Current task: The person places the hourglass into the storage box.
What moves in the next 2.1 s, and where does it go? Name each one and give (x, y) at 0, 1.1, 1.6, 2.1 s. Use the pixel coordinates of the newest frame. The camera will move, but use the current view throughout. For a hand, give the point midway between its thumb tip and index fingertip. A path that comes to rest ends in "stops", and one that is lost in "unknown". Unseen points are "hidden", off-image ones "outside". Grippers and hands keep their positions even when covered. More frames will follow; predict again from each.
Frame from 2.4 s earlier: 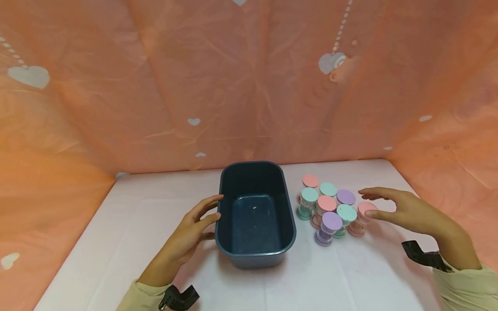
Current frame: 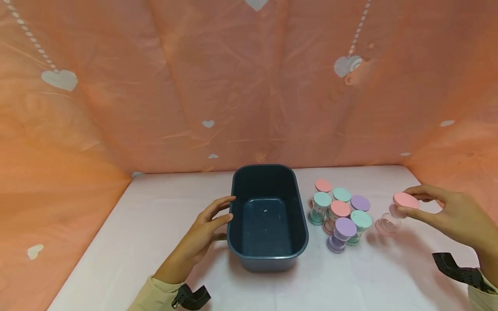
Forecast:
pink hourglass: (395, 214) (400, 208) (391, 197) (367, 191)
right hand: (398, 202) (403, 196) (398, 185) (369, 178)

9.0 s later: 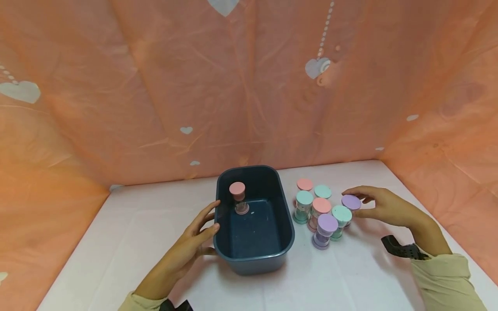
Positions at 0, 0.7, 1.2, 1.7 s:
purple hourglass: (348, 212) (350, 212) (349, 197) (351, 179)
right hand: (345, 205) (348, 206) (348, 193) (350, 173)

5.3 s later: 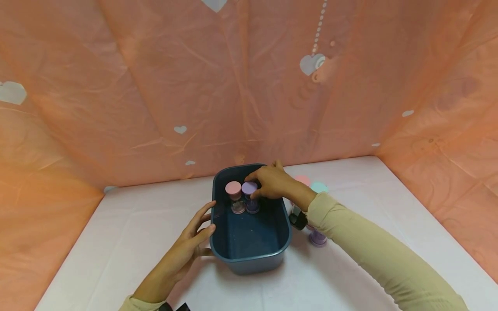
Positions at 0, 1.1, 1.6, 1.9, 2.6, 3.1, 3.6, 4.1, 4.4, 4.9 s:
right hand: (244, 189) (261, 176) (297, 181) (312, 186) (331, 196) (331, 207) (333, 209) (330, 214) (329, 215) (332, 211)

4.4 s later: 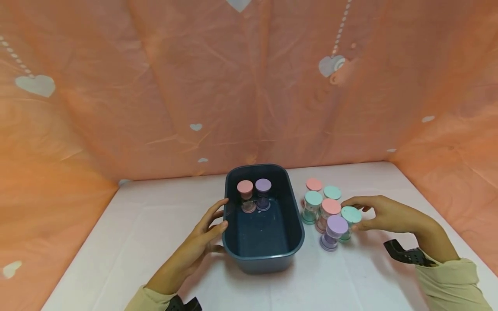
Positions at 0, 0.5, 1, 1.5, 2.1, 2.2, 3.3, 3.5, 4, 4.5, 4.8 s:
mint green hourglass: (348, 225) (349, 221) (353, 214) (354, 206) (360, 201) (360, 200) (364, 193) (364, 192) (360, 194) (349, 198) (340, 199)
right hand: (343, 219) (345, 215) (349, 206) (352, 197) (358, 191) (358, 190) (363, 183) (364, 182) (361, 183) (349, 188) (338, 189)

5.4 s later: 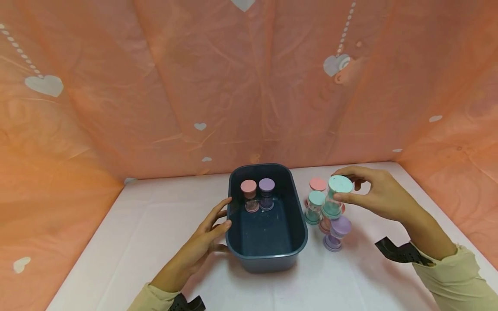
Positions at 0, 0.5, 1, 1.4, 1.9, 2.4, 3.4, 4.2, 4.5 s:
mint green hourglass: (335, 198) (331, 189) (316, 181) (300, 179) (281, 186) (268, 194) (258, 202) (254, 207) (252, 210)
right hand: (331, 189) (323, 181) (308, 174) (291, 172) (273, 182) (260, 190) (250, 198) (246, 204) (245, 207)

